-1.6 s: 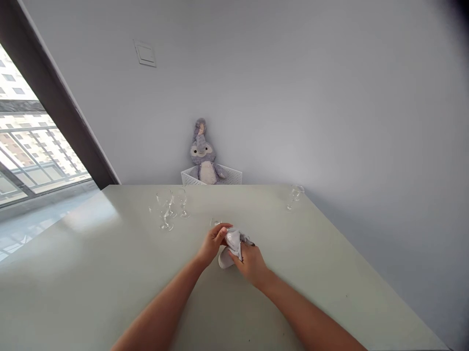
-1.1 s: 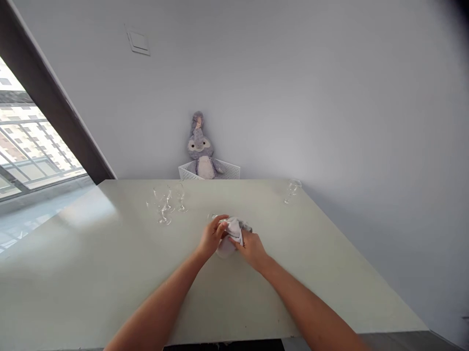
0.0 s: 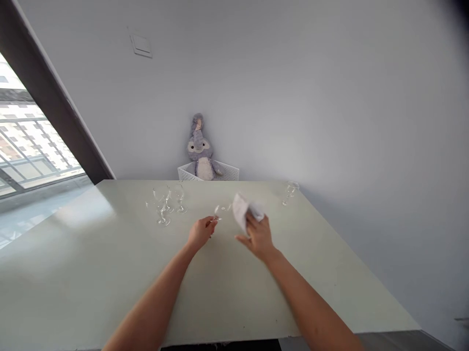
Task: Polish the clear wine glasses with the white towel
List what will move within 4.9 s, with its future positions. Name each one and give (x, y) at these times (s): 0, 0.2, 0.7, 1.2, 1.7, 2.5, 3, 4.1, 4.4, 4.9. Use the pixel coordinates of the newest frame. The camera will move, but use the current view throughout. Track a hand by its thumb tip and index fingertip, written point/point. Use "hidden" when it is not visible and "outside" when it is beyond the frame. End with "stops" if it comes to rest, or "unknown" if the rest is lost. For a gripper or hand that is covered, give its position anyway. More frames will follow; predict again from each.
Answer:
white towel: (245, 212) (230, 222) (235, 233) (240, 231) (227, 227) (227, 268) (219, 280) (219, 280) (219, 280) (236, 240)
clear wine glass: (224, 212) (229, 222) (236, 218) (228, 222) (213, 222) (198, 217) (254, 215) (269, 199) (273, 194) (273, 194)
clear wine glass: (180, 198) (180, 198) (180, 198) (180, 198) (180, 198) (180, 198) (180, 198) (180, 198) (180, 198) (190, 198)
left hand: (216, 223)/(219, 225) (229, 238)/(229, 237) (231, 232)/(234, 236) (232, 228)/(228, 216) (208, 214)/(213, 218) (213, 221)/(193, 213) (241, 241)/(232, 222) (190, 210)/(178, 210) (188, 201)/(173, 202) (186, 197)/(188, 200)
right hand: (239, 234)/(239, 219) (234, 234)/(229, 224) (241, 226)/(232, 226) (234, 231)/(237, 239) (230, 239)/(227, 226) (233, 244)/(229, 244) (248, 220)/(246, 221) unknown

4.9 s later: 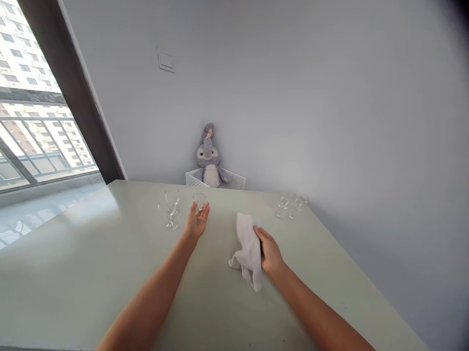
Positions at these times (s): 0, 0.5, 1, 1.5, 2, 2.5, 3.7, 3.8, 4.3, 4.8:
white towel: (248, 250) (238, 247) (233, 258) (244, 252) (247, 246) (260, 263) (242, 250) (241, 249) (241, 255) (236, 256)
clear wine glass: (199, 204) (226, 229) (228, 235) (228, 238) (237, 234) (248, 249) (245, 232) (240, 230) (234, 231) (222, 222)
left hand: (196, 203)/(197, 205) (236, 236)/(229, 222) (231, 232)/(235, 229) (236, 243)/(238, 232) (229, 236)/(232, 229) (239, 255)/(231, 262) (239, 246)/(240, 249) (238, 248)/(240, 244) (236, 237)/(231, 224) (226, 231)/(214, 215)
right hand: (254, 228)/(250, 234) (235, 247)/(232, 241) (236, 253)/(231, 248) (248, 240)/(237, 246) (246, 239)/(243, 241) (258, 265)/(257, 265) unknown

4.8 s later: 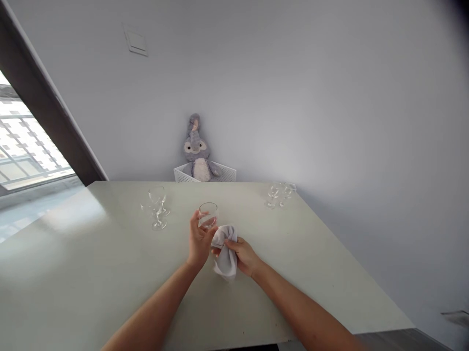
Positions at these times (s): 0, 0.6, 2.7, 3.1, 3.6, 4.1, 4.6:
white towel: (226, 251) (229, 250) (235, 255) (235, 255) (221, 251) (227, 240) (233, 245)
clear wine glass: (208, 217) (217, 230) (288, 198) (291, 201) stops
left hand: (214, 226)/(201, 211) (216, 235)/(227, 225) (224, 236)/(223, 222) (221, 232)/(220, 221) (152, 226)/(157, 225) (195, 220)/(192, 214) (193, 217)/(191, 214)
right hand: (227, 237)/(222, 239) (228, 245)/(227, 244) (288, 211)/(286, 212) (288, 211)/(291, 210) (216, 293)/(221, 273) (226, 236)/(223, 237) (239, 230)/(237, 228)

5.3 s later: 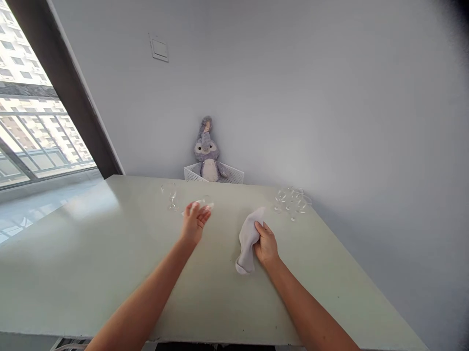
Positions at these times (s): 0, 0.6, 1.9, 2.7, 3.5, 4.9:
white towel: (248, 240) (227, 249) (229, 246) (233, 265) (232, 256) (250, 238)
clear wine glass: (199, 209) (225, 226) (227, 232) (228, 231) (233, 232) (246, 238)
left hand: (197, 203)/(195, 203) (230, 230)/(230, 219) (233, 238)/(236, 225) (234, 235)/(236, 224) (227, 230)/(230, 226) (235, 243)/(237, 235)
right hand: (256, 223)/(255, 220) (234, 248)/(229, 234) (235, 241)/(229, 242) (235, 244)/(231, 244) (235, 240)/(236, 240) (256, 220)/(251, 230)

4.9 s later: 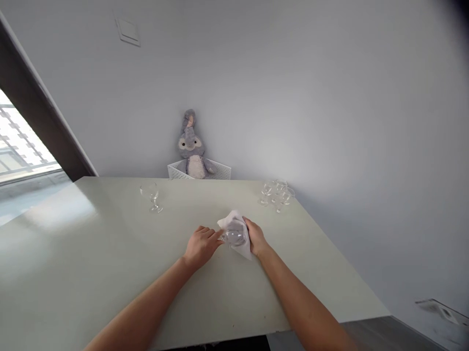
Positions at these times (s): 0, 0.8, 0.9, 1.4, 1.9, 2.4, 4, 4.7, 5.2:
white towel: (237, 234) (224, 244) (219, 251) (215, 246) (225, 233) (223, 235) (214, 264) (212, 259) (218, 234)
clear wine glass: (233, 234) (226, 216) (214, 226) (202, 222) (208, 227) (193, 210) (272, 200) (269, 200) (269, 200)
left hand: (222, 240)/(224, 232) (218, 230)/(219, 217) (220, 230)/(214, 215) (208, 222)/(200, 213) (212, 230)/(215, 218) (200, 216)/(187, 200) (192, 216)/(182, 208) (140, 204)/(151, 202) (148, 196)/(155, 197)
right hand: (242, 216)/(238, 226) (224, 231)/(224, 233) (220, 237)/(222, 241) (218, 236)/(218, 241) (220, 239)/(219, 235) (220, 249)/(219, 245) (269, 209)/(270, 208) (190, 307)/(205, 276) (229, 221)/(224, 226)

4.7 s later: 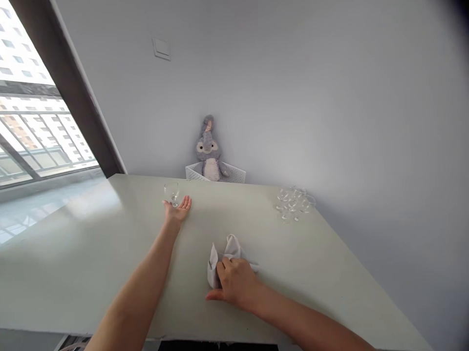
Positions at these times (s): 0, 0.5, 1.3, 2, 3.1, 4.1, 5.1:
white towel: (227, 259) (233, 236) (240, 246) (235, 248) (233, 252) (241, 249) (247, 223)
clear wine glass: (173, 195) (177, 196) (224, 218) (232, 225) (232, 227) (237, 229) (242, 232)
left hand: (163, 201)/(171, 200) (170, 194)/(176, 196) (229, 220)/(226, 214) (237, 231)/(239, 221) (235, 227)/(238, 222) (234, 235)/(237, 222) (237, 241)/(236, 231)
right hand: (207, 302)/(220, 275) (246, 223)/(241, 228) (246, 229)/(241, 222) (244, 230)/(235, 233) (236, 237)/(233, 233) (240, 237)/(239, 236) (245, 232)/(238, 224)

